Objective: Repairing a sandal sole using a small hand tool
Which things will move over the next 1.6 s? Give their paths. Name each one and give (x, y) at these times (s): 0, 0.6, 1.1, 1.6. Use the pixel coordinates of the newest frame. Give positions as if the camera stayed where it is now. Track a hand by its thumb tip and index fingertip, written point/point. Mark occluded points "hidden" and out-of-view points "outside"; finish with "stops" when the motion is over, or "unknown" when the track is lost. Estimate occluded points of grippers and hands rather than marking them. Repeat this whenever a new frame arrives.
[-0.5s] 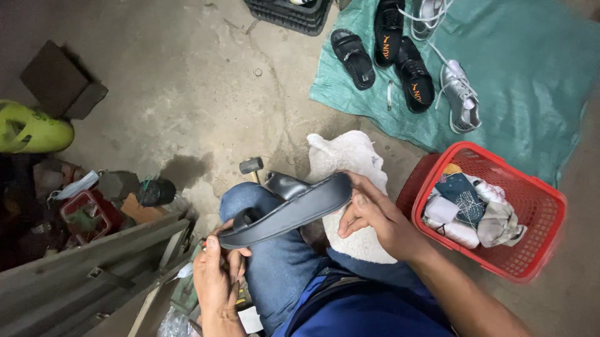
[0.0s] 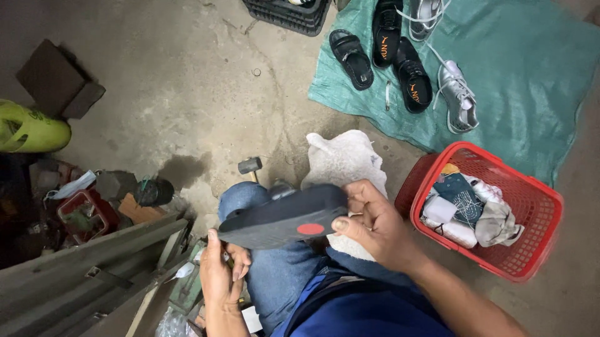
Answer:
black slide sandal with red sole spot: (283, 219) (292, 228) (343, 167) (357, 160)
small red-tipped hand tool: (206, 248) (209, 252) (186, 292) (205, 303)
left hand: (211, 231)/(248, 260) (223, 244)/(232, 251) (193, 293)/(199, 291) (208, 293)/(214, 295)
right hand: (338, 223)/(340, 204) (338, 229)/(335, 211) (363, 196)/(384, 165) (381, 185)/(391, 163)

